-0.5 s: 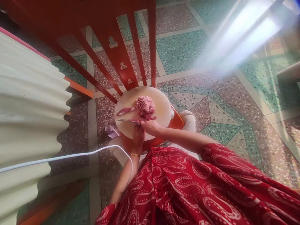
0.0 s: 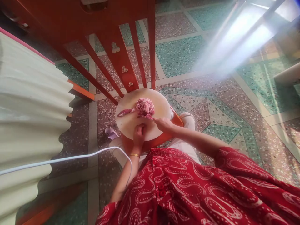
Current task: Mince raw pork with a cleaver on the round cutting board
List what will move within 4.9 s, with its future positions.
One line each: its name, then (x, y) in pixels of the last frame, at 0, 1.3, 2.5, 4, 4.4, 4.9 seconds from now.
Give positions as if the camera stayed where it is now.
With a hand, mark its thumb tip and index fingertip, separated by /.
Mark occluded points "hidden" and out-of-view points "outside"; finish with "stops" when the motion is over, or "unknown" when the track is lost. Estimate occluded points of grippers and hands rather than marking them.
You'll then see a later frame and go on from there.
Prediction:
steel cleaver: (146, 117) (145, 123) (147, 119) (146, 124) (143, 121) (144, 125)
right hand: (158, 124)/(154, 122) (157, 125)/(154, 124) (158, 125)/(154, 122) (158, 128)/(156, 126) (156, 125)/(153, 123) (158, 130)/(157, 129)

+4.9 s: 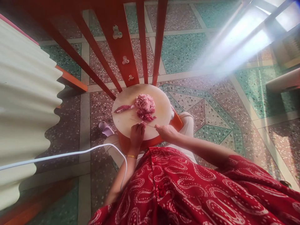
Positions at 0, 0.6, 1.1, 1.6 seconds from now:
steel cleaver: (144, 124) (147, 125) (150, 121) (129, 121)
right hand: (159, 131)/(157, 129) (160, 131)/(158, 130) (161, 128)/(159, 127) (150, 128)/(147, 127)

